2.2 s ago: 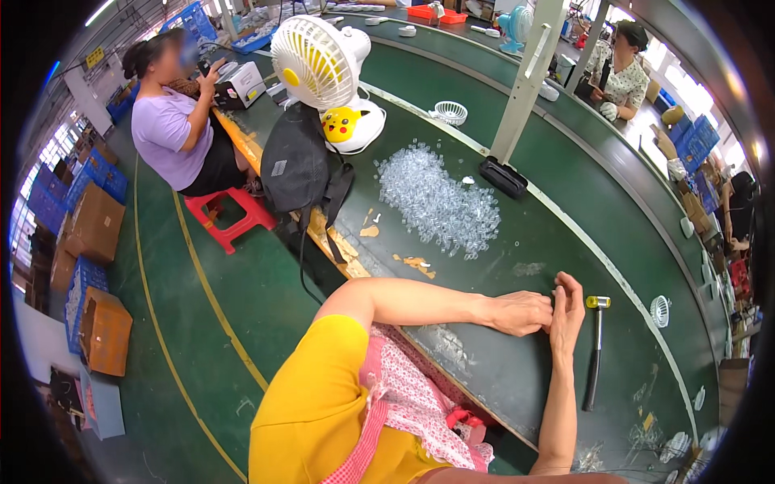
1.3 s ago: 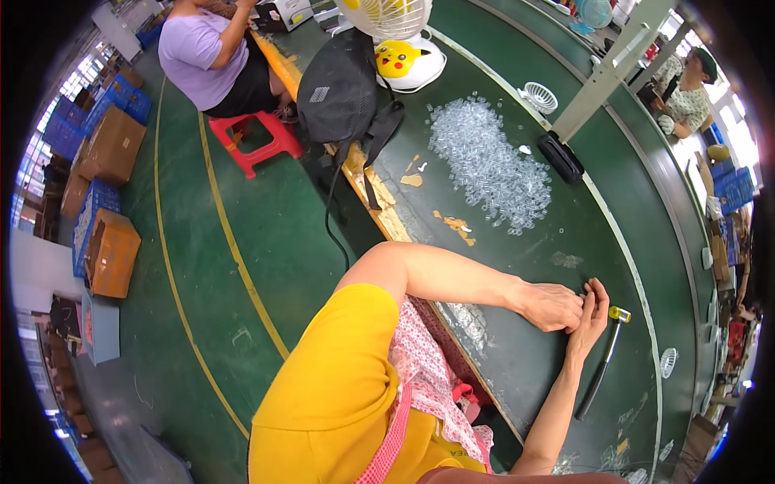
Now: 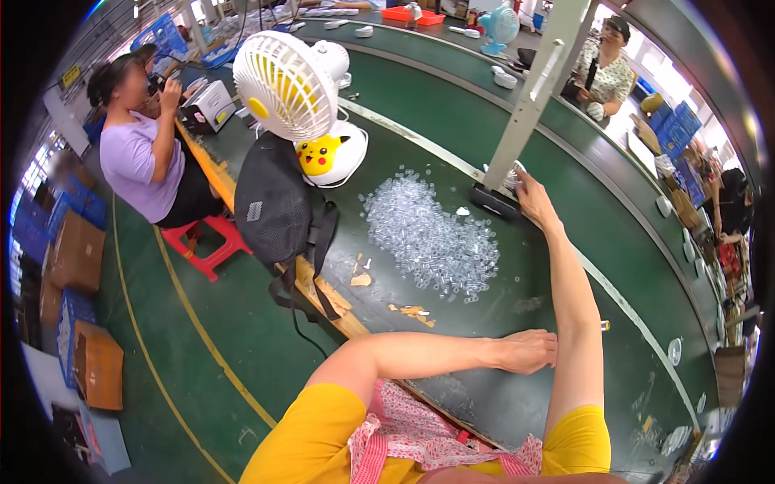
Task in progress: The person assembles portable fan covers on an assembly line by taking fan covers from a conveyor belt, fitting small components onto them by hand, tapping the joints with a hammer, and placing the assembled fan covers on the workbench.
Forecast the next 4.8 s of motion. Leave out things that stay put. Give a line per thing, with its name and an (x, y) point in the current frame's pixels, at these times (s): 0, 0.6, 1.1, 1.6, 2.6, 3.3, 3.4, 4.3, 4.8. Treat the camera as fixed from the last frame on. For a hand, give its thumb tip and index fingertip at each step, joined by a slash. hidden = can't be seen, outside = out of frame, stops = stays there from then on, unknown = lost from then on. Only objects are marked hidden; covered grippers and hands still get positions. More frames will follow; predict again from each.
yellow-headed hammer: (604, 325) (604, 325) (604, 325) (604, 325) (604, 325) (604, 325) (604, 325) (593, 365) (593, 378)
white round fan cover: (512, 177) (592, 277) (589, 339) (584, 335) (581, 360) (572, 363) (572, 363) (563, 358) (546, 351)
left hand: (541, 363)/(553, 363) (557, 350)/(569, 349) (540, 346)/(555, 343) (539, 333)/(555, 331) (550, 347)/(551, 339) (537, 355)/(551, 345) (536, 357)/(551, 345) (540, 356)/(553, 342) (493, 258)/(493, 259)
right hand: (520, 187)/(517, 174) (600, 289)/(595, 283) (570, 339)/(574, 318) (554, 345)/(556, 341) (564, 351)/(558, 347) (568, 346)/(567, 345) (567, 344)/(566, 344) (591, 366)/(594, 355) (568, 338)/(568, 328)

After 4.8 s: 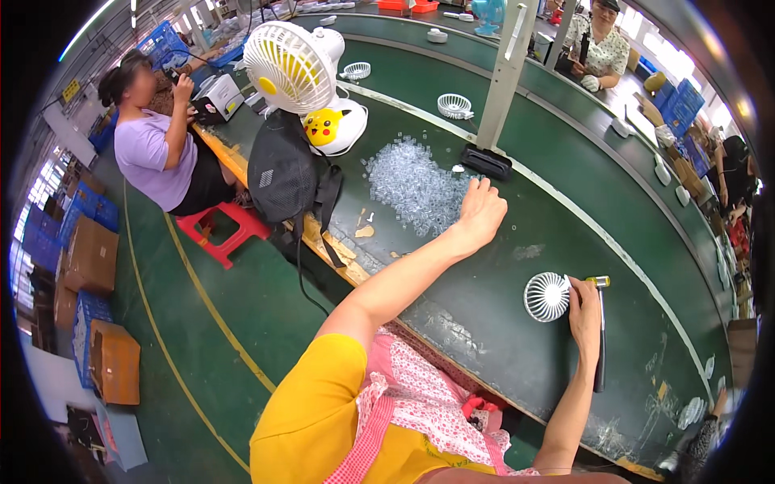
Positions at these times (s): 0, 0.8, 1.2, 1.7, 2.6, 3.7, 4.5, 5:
white round fan cover: (547, 296) (534, 300) (519, 295) (513, 295) (567, 262) (634, 243) stops
white round fan cover: (454, 106) (454, 106) (454, 106) (454, 106) (454, 106) (550, 214) (551, 249) (563, 280)
left hand: (490, 214)/(490, 215) (555, 254)/(555, 256) (541, 254)/(546, 250) (542, 264)/(547, 261) (547, 251)/(552, 246) (558, 263)/(567, 253) (545, 282)/(549, 277) (549, 293)/(551, 286)
right hand: (572, 290)/(571, 281) (570, 290)/(570, 281) (557, 286)/(560, 277) (555, 286)/(558, 278) (604, 262)/(604, 255) (577, 238)/(581, 224) (554, 289)/(554, 288) (567, 297)/(558, 291)

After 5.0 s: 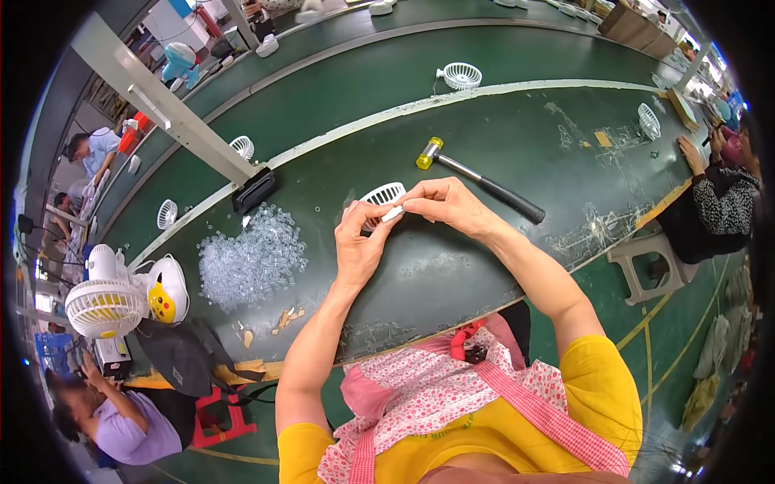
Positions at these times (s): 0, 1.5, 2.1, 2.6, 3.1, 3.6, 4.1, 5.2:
yellow-headed hammer: (481, 180) (456, 200) (474, 195) stops
white round fan cover: (383, 203) (385, 220) (382, 226) (373, 232) (382, 235) (389, 236) (357, 93) (476, 68)
white round fan cover: (167, 214) (167, 214) (167, 214) (167, 214) (167, 214) (167, 214) (167, 214) (346, 180)
left hand: (395, 218)/(389, 212) (411, 231)/(399, 208) (293, 212)/(291, 213) (329, 191)/(326, 186) (356, 200)/(362, 190) (369, 208)/(370, 197) (355, 190)/(358, 178) (370, 214)/(373, 197)
right hand: (407, 205)/(399, 208) (456, 190)/(452, 177) (415, 181)/(406, 174) (403, 189)/(399, 182) (389, 202)/(386, 193) (389, 200)/(386, 193) (371, 96)/(373, 84) (387, 193)/(381, 184)

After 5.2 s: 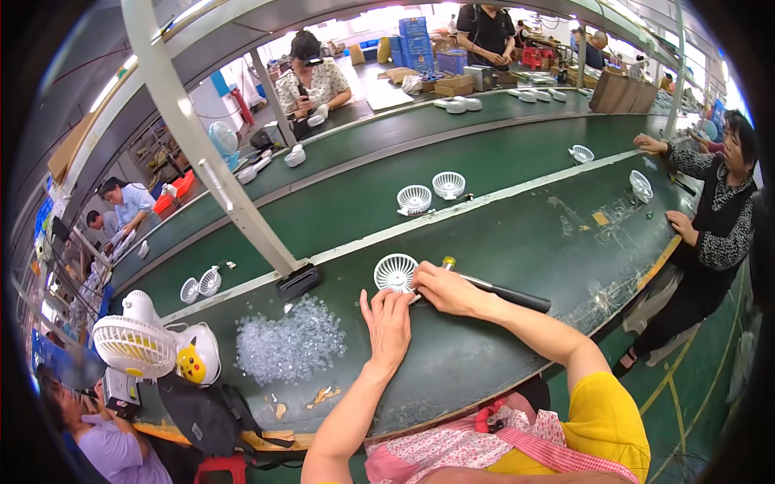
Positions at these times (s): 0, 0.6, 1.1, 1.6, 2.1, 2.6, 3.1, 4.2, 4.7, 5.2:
yellow-headed hammer: (495, 288) (495, 288) (495, 288) (495, 288) (495, 288) (490, 268) (484, 268) (497, 254) stops
white round fan cover: (396, 275) (389, 286) (391, 290) (428, 307) (429, 305) (421, 303) (423, 308) (413, 324) stops
left hand: (405, 308)/(408, 293) (405, 304)/(409, 289) (405, 304)/(405, 296) (414, 303)/(408, 293) (431, 322)/(421, 297) (432, 324)/(418, 298) (401, 308)/(393, 297) (389, 295)/(393, 290) (397, 297)/(395, 289) (388, 293)/(391, 285)
right hand: (420, 290)/(414, 282) (418, 303)/(416, 290) (421, 296)/(417, 292) (424, 292)/(417, 291) (438, 289)/(436, 281) (476, 266)/(470, 254) (463, 260)/(458, 249) (418, 297)/(415, 291) stops

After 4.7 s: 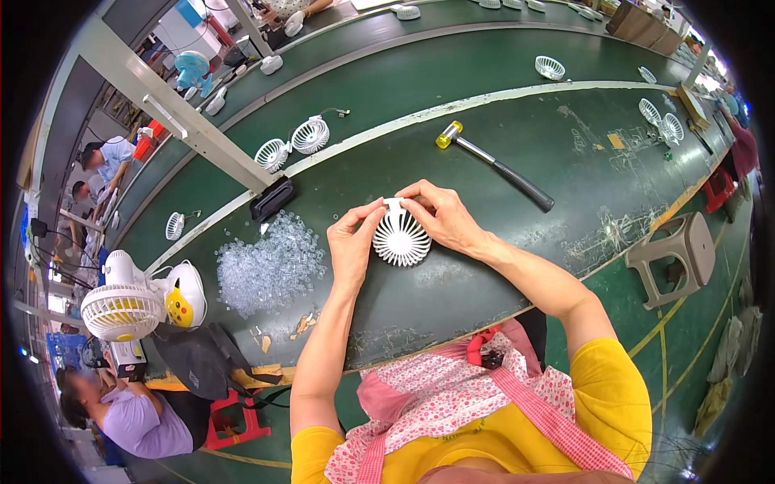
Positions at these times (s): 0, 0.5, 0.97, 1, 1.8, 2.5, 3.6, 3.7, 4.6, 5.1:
white round fan cover: (401, 236) (397, 239) (404, 243) (404, 243) (401, 242) (400, 254) (399, 230) (397, 225) (399, 205) (429, 82)
left hand: (379, 210)/(378, 200) (369, 206)/(374, 196) (380, 213)/(381, 203) (381, 214)/(382, 204) (377, 211)/(384, 207) (378, 210)/(387, 210) (383, 212)/(385, 207) (386, 215)/(385, 206) (381, 211)/(360, 191) (389, 212)/(381, 198)
right hand: (403, 204)/(402, 197) (401, 208)/(400, 200) (403, 208)/(400, 199) (403, 208)/(400, 199) (404, 215)/(406, 208) (405, 222)/(406, 215) (407, 207)/(408, 203) (406, 210)/(406, 205) (403, 187)/(402, 187) (462, 88)/(479, 74)

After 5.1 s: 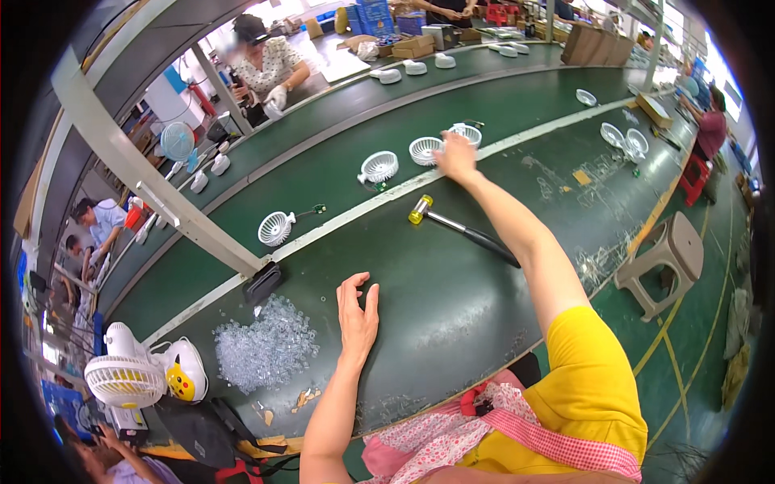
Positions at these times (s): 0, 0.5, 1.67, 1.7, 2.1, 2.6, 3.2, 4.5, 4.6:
yellow-headed hammer: (467, 231) (467, 231) (467, 231) (467, 231) (467, 231) (467, 231) (467, 231) (450, 264) (460, 248)
white round fan cover: (426, 150) (428, 148) (541, 171) stops
white round fan cover: (465, 137) (457, 134) (570, 219) stops
white round fan cover: (275, 229) (275, 229) (307, 211) (305, 213) (292, 339) (337, 301) (376, 294) (358, 315) (356, 321)
left hand: (372, 289)/(363, 276) (374, 282)/(371, 277) (389, 278)/(381, 267) (389, 278)/(380, 265) (398, 290)/(396, 272) (385, 292)/(382, 287) (388, 298)/(382, 293) (408, 307)/(400, 290) (397, 302)/(389, 287)
right hand: (429, 155)/(444, 138) (446, 140)/(450, 137) (362, 188)/(358, 181) (362, 189)/(359, 180) (414, 289)/(390, 258) (397, 293)/(397, 290) (397, 290)/(391, 290) (452, 261)/(447, 250) (456, 248)/(451, 236)

